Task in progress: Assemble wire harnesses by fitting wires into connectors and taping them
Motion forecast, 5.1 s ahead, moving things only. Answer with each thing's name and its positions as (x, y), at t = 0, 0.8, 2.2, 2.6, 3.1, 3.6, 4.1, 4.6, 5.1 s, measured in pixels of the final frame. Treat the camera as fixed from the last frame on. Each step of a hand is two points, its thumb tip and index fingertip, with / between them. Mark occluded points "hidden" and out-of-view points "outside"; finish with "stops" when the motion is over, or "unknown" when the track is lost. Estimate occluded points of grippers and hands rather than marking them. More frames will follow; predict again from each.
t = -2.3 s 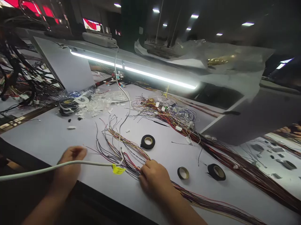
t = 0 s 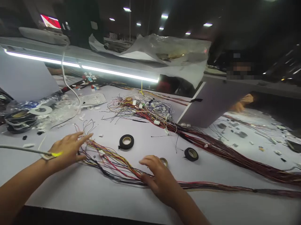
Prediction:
multicolored wire harness with white connector: (134, 174) (138, 167) (112, 169) (114, 168) (109, 164) (106, 163) (107, 163) (108, 165) (114, 163)
right hand: (141, 178)/(136, 166) (147, 186)/(141, 182) (112, 179)/(104, 177) (114, 164)/(111, 150) (104, 168)/(104, 167) (94, 170)/(94, 170) (96, 176)/(96, 181) (99, 175)/(98, 175) (109, 173)/(108, 175)

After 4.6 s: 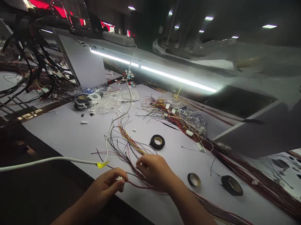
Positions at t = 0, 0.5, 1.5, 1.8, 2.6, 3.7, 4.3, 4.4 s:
multicolored wire harness with white connector: (142, 162) (146, 162) (146, 163) stops
left hand: (116, 180)/(119, 182) (122, 172)/(120, 176) (114, 176)/(114, 172) (112, 180)/(109, 175) (123, 191)/(126, 181) (112, 173)/(108, 156) (118, 172)/(123, 162) (119, 168)/(124, 163)
right hand: (133, 168)/(131, 168) (139, 170)/(138, 171) (136, 164)/(133, 159) (138, 164)/(133, 159) (125, 171)/(122, 169) (131, 174)/(131, 183) (123, 176)/(122, 185) (122, 175)/(121, 181)

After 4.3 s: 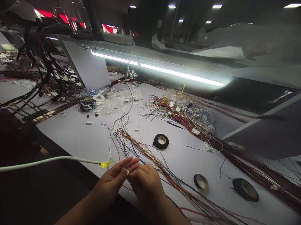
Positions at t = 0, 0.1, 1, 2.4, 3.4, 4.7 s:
multicolored wire harness with white connector: (150, 164) (150, 163) (147, 165) (145, 171) (141, 168) (160, 173)
large black tape roll: (161, 141) (161, 141) (161, 141) (138, 156) (133, 158) (134, 170)
left hand: (120, 171)/(125, 162) (121, 167)/(126, 162) (121, 172)/(118, 172) (127, 165)/(119, 165) (120, 168)/(119, 169) (134, 154)/(134, 152)
right hand: (125, 176)/(124, 185) (124, 174)/(124, 180) (129, 171)/(128, 164) (135, 162)/(132, 161) (128, 163)/(122, 154) (133, 170)/(129, 156)

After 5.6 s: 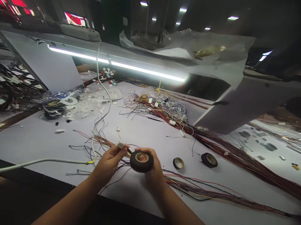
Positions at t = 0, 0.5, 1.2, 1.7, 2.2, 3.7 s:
large black tape roll: (142, 161) (126, 164) (125, 162) (142, 166) (130, 169) (131, 170)
left hand: (120, 150)/(123, 151) (128, 149)/(130, 153) (126, 147)/(126, 155) (123, 148)/(125, 151) (134, 158)/(138, 163) (132, 155)/(132, 161)
right hand: (133, 160)/(134, 154) (131, 165)/(131, 151) (126, 168)/(126, 154) (136, 164)/(135, 157) unknown

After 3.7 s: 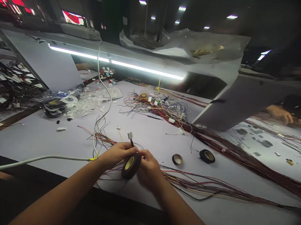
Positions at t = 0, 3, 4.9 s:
multicolored wire harness with white connector: (143, 167) (130, 163) (96, 145)
large black tape roll: (131, 166) (184, 148) (184, 148)
right hand: (133, 166)/(128, 163) (132, 173)/(137, 179) (98, 134)/(103, 141)

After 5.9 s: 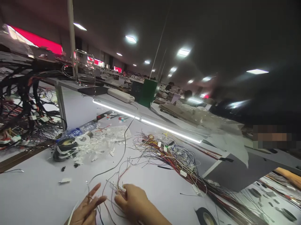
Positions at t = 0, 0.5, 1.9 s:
multicolored wire harness with white connector: (120, 203) outside outside
left hand: (93, 200)/(93, 189) (92, 212)/(99, 199) outside
right hand: (111, 195)/(114, 192) (114, 202)/(111, 200) outside

